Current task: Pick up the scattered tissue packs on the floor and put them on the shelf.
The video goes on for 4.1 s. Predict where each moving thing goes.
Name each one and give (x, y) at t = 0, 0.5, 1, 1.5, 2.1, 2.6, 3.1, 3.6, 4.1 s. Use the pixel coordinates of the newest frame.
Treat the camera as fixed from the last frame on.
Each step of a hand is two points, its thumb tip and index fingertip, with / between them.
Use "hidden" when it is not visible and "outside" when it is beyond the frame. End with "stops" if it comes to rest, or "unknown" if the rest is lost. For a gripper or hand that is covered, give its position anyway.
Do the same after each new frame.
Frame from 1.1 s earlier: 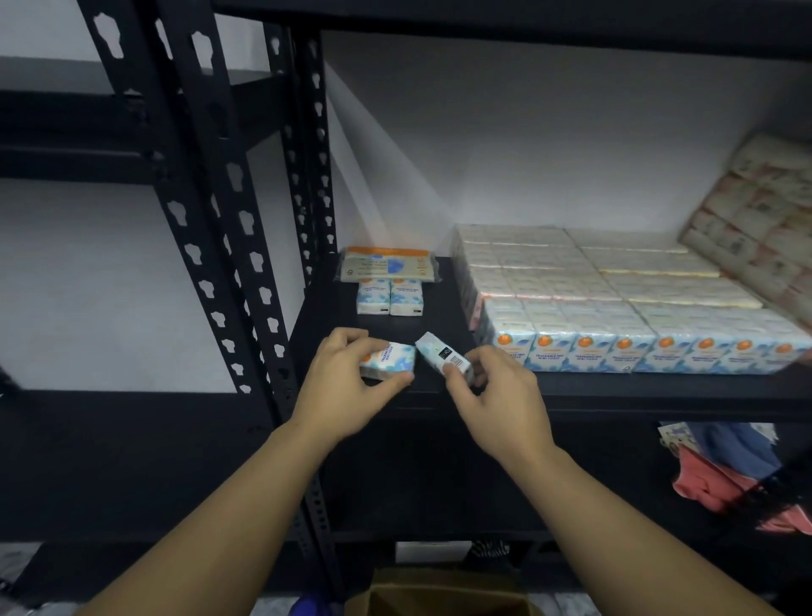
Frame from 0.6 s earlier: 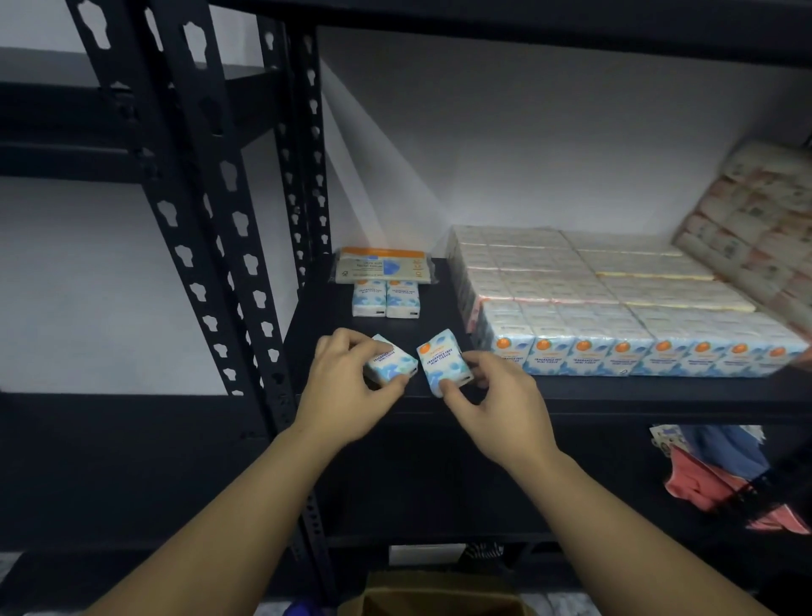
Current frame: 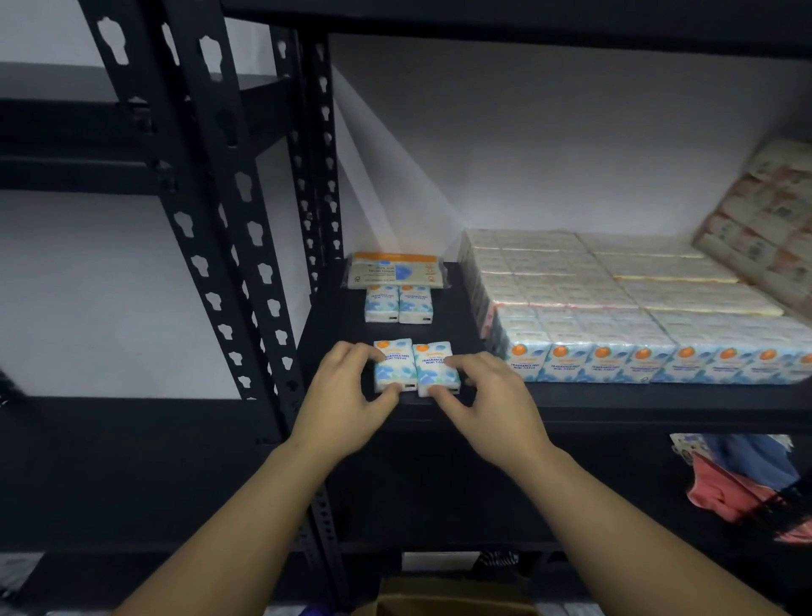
small blue and white tissue pack: (395, 365) (382, 336) stops
small blue and white tissue pack: (436, 367) (419, 336) stops
left hand: (395, 386)/(382, 360) (380, 352)/(371, 331) (378, 349)/(369, 326) (379, 346)/(369, 323) (381, 348)/(370, 322) (393, 313)/(374, 293) (394, 318)/(376, 297) (394, 355)/(370, 315) (465, 422)/(423, 372)
right hand: (434, 386)/(446, 357) (419, 350)/(431, 330) (420, 348)/(431, 326) (422, 347)/(431, 326) (420, 348)/(430, 326) (413, 315)/(424, 301) (416, 320)/(430, 303) (418, 351)/(432, 322) (519, 445)/(510, 395)

